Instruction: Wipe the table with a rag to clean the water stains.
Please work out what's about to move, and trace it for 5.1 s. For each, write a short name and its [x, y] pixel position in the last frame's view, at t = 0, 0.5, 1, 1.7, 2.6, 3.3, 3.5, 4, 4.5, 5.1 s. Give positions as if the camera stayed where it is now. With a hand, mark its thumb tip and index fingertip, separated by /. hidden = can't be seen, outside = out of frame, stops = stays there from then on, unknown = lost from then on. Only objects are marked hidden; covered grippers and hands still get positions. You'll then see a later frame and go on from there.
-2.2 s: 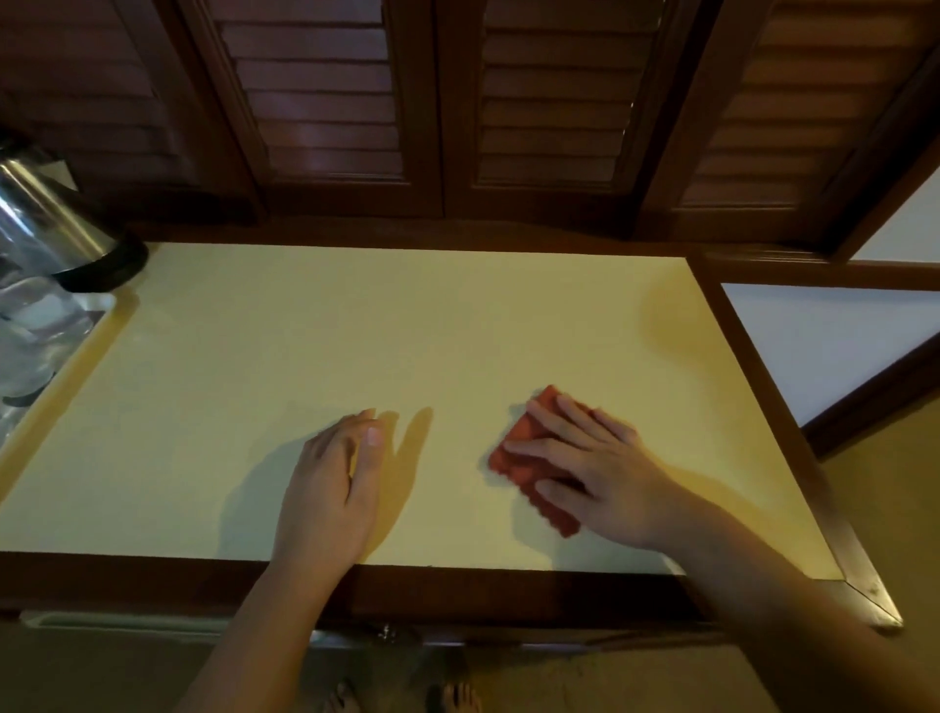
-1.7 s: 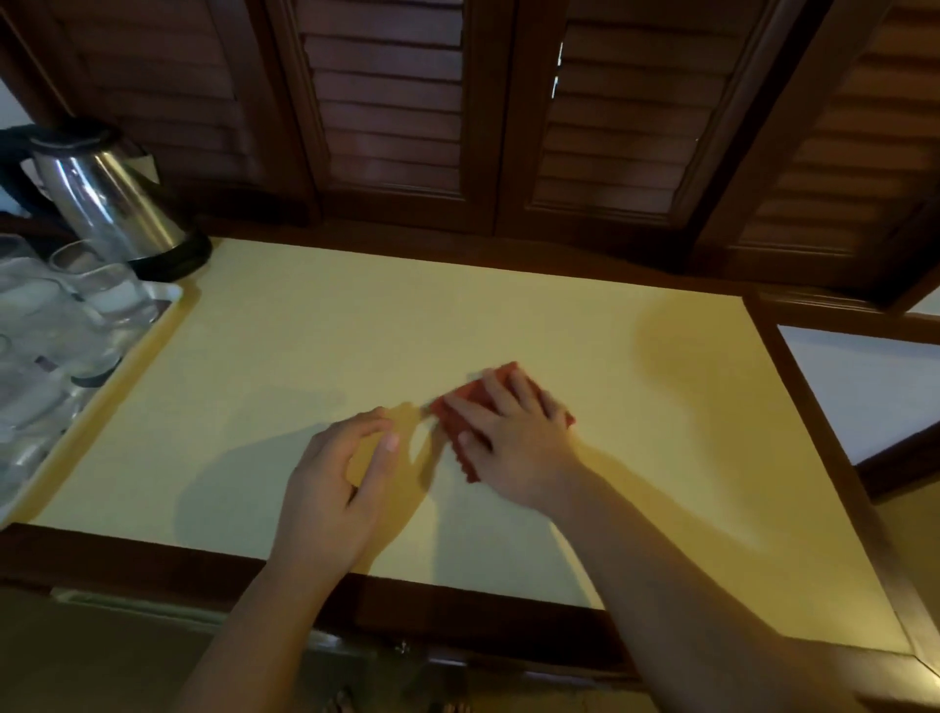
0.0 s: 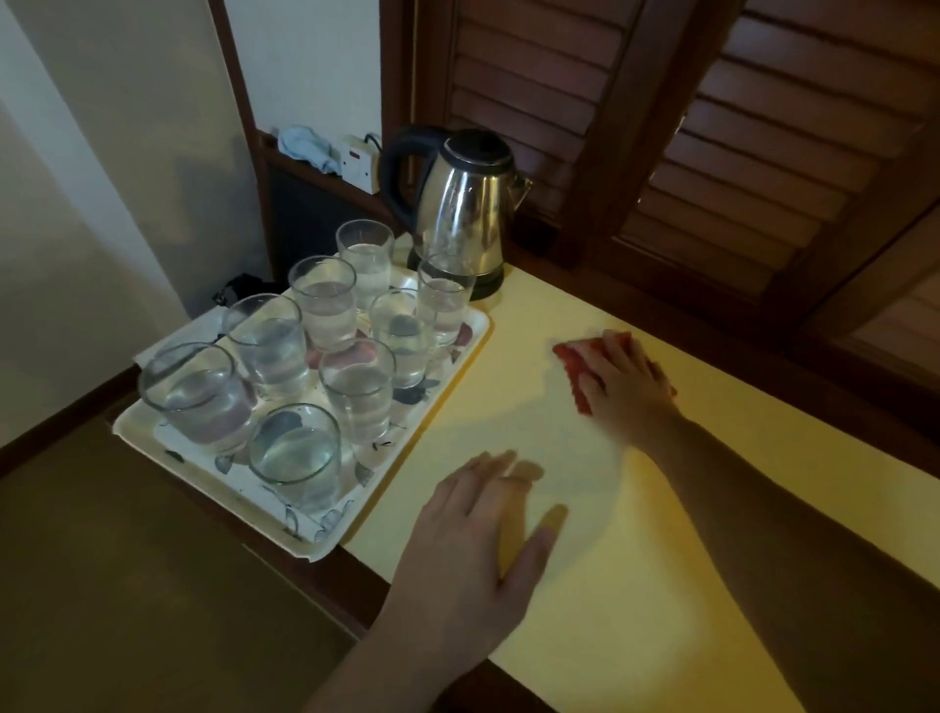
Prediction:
red rag: [611, 372] [520, 433] [576, 421] [830, 492] [827, 531] [881, 693] outside outside outside outside
left hand: [555, 526]/[537, 480] [587, 565]/[550, 503] [682, 672]/[645, 571] [644, 455]/[636, 436] [677, 464]/[671, 443] [671, 468]/[666, 448] [679, 467]/[671, 446] [682, 475]/[674, 450] stops
right hand: [577, 377]/[570, 339] [465, 457]/[455, 395] [543, 440]/[514, 409] [789, 482]/[778, 440] [803, 527]/[779, 479] outside/[810, 648] outside outside/[816, 707] outside/[759, 670] outside/[843, 672]

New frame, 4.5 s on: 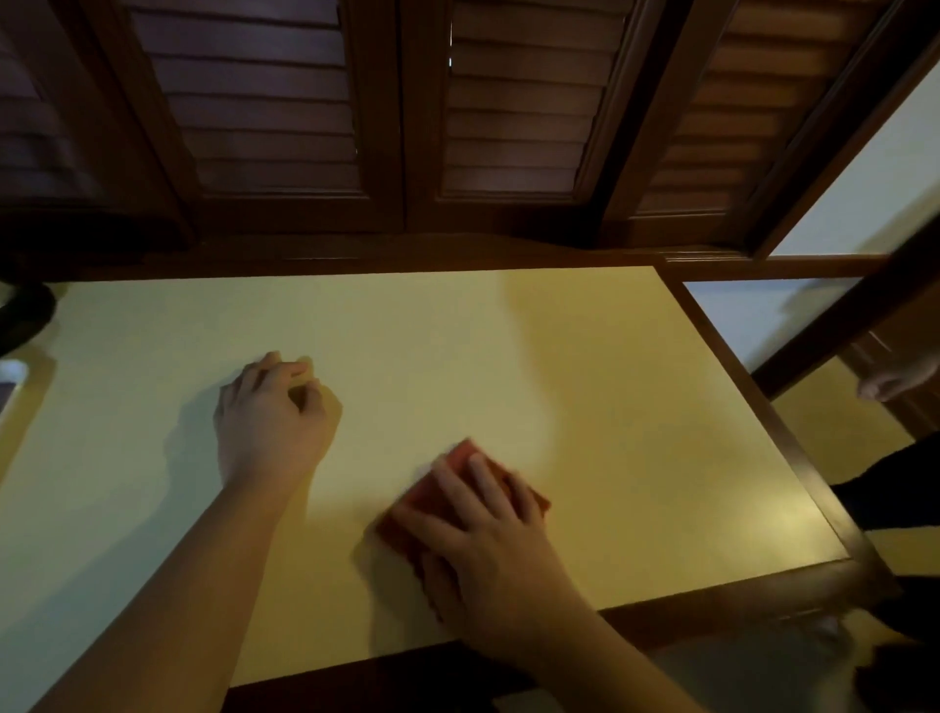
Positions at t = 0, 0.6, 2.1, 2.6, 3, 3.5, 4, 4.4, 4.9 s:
red rag: [458, 519] [512, 493] [391, 522] [283, 344] [237, 426] [147, 584] [458, 330] [586, 312] [503, 489]
left hand: [308, 393]/[306, 370] [308, 392]/[304, 371] [247, 511]/[238, 484] [189, 516]/[152, 456] [113, 508]/[95, 453] [97, 397]/[86, 362] [274, 384]/[279, 357] [268, 390]/[272, 362] [267, 392]/[274, 366]
right hand: [424, 557]/[400, 505] [467, 521]/[458, 459] [378, 575]/[326, 563] [228, 365]/[228, 325] unknown

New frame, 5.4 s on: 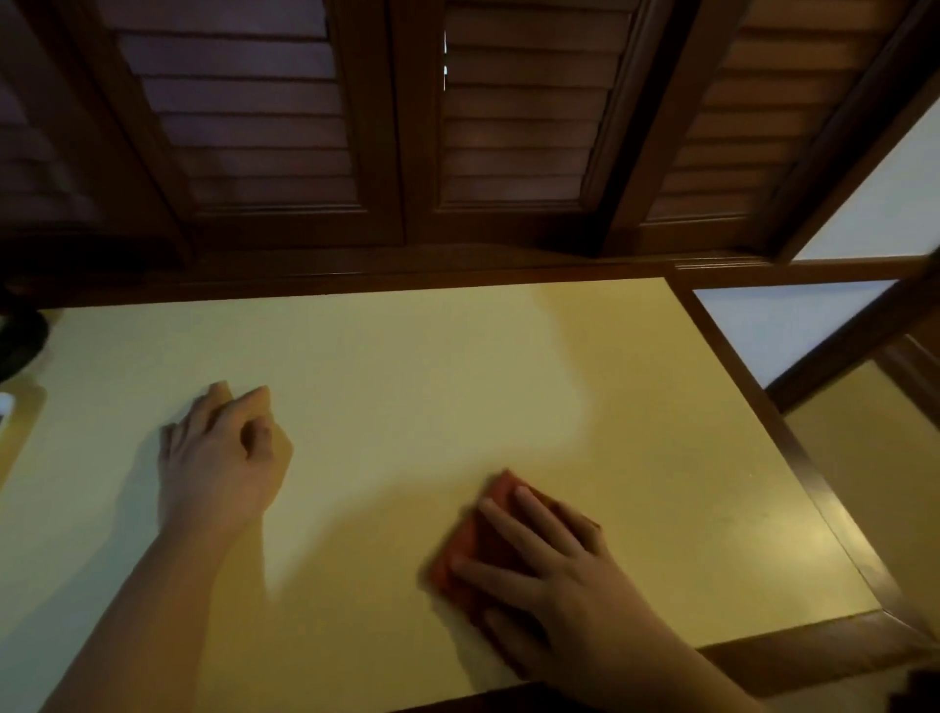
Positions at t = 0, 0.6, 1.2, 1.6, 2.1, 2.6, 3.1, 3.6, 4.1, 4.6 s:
red rag: [510, 567] [554, 549] [493, 456] [643, 316] [580, 496] [398, 454] [761, 497] [636, 533] [467, 564] [618, 492]
left hand: [253, 427]/[258, 395] [261, 426]/[263, 396] [260, 425]/[260, 396] [264, 425]/[258, 395] [255, 427]/[258, 399] [246, 432]/[254, 405] [264, 432]/[261, 415] [267, 429]/[258, 410] [264, 431]/[260, 415] [263, 433]/[261, 420]
right hand: [489, 613]/[455, 557] [526, 589]/[493, 536] [473, 490]/[443, 449] [612, 332]/[610, 288] [576, 538]/[543, 496] [361, 489]/[341, 446] [715, 499]/[759, 443] [611, 563]/[594, 503] [409, 616]/[410, 541] [616, 539]/[623, 512]

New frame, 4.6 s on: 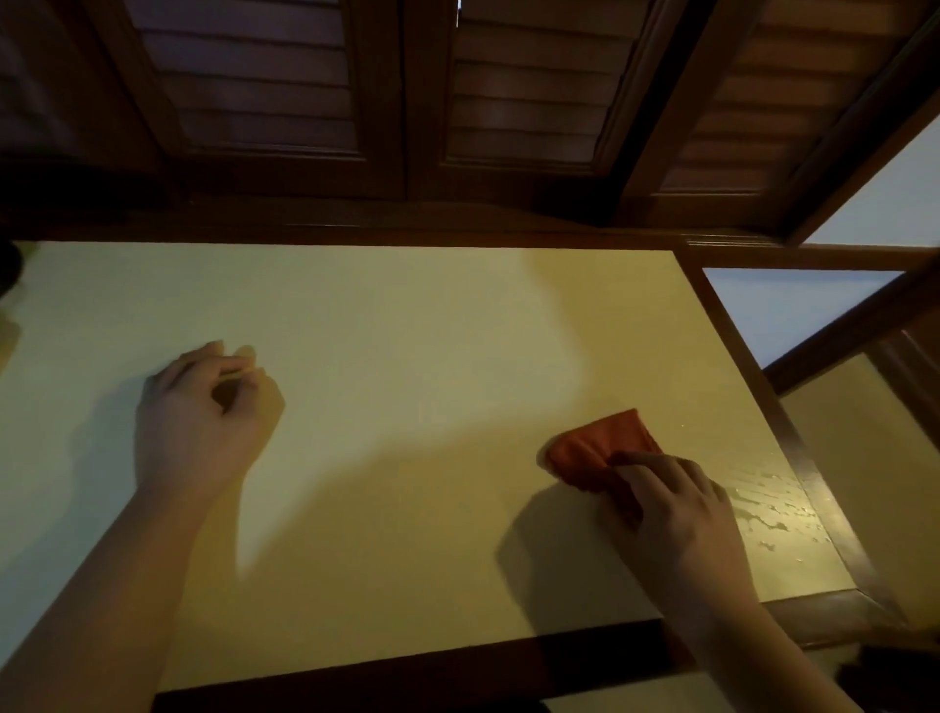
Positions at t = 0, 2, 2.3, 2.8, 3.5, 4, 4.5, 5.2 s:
red rag: [608, 463] [777, 469] [576, 526] [620, 388] [658, 346] [540, 338] [368, 475] [372, 497]
left hand: [248, 384]/[247, 371] [256, 382]/[252, 371] [248, 379]/[241, 371] [245, 380]/[242, 369] [246, 376]/[239, 369] [240, 376]/[238, 362] [232, 376]/[233, 368] [203, 401]/[204, 370]
right hand: [603, 509]/[612, 483] [714, 458]/[708, 435] [513, 561]/[493, 507] [564, 393]/[552, 371] [603, 329]/[582, 313] [511, 369]/[492, 347] [337, 509]/[297, 501] [354, 572]/[304, 539]

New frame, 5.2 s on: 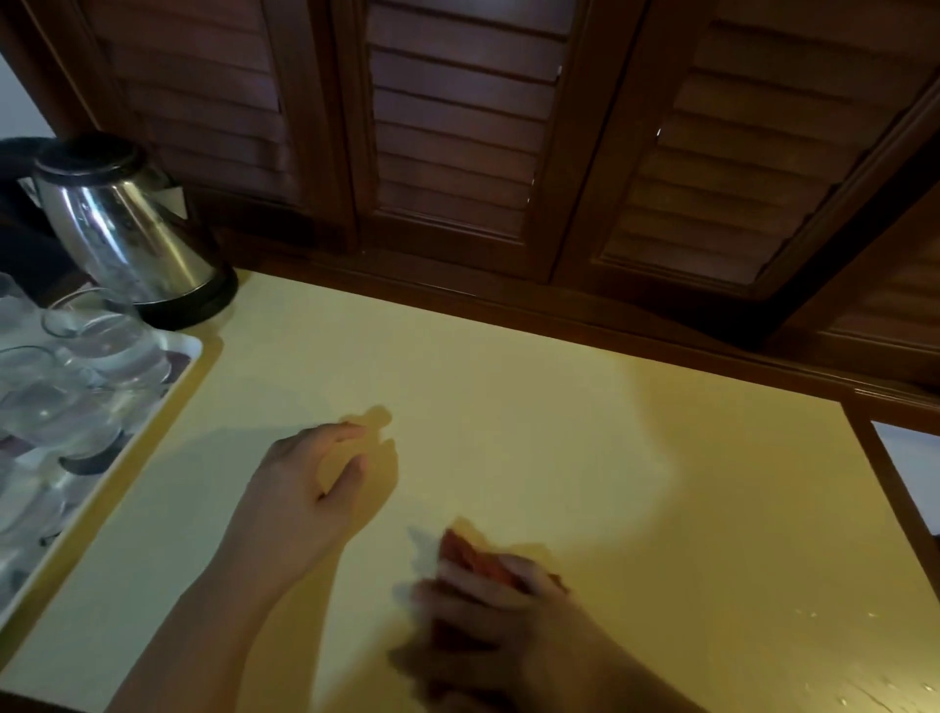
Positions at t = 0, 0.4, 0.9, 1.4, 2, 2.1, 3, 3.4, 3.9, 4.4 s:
red rag: [486, 603] [547, 402] [444, 424] [334, 491] [264, 609] [386, 494] [609, 405] [671, 518] [534, 447] [618, 488]
left hand: [362, 459]/[367, 428] [347, 500]/[350, 461] [258, 490]/[269, 441] [240, 506]/[260, 447] [225, 430]/[237, 378] [197, 427]/[208, 380] [414, 416]/[407, 397] [406, 422]/[407, 401] stops
right hand: [455, 683]/[415, 627] [486, 392]/[480, 366] [394, 452]/[385, 422] [314, 459]/[302, 424] [261, 639]/[225, 594] [360, 550]/[330, 515] [556, 381]/[560, 360] [624, 542]/[610, 504] [478, 460]/[472, 429] [559, 489]/[556, 457]

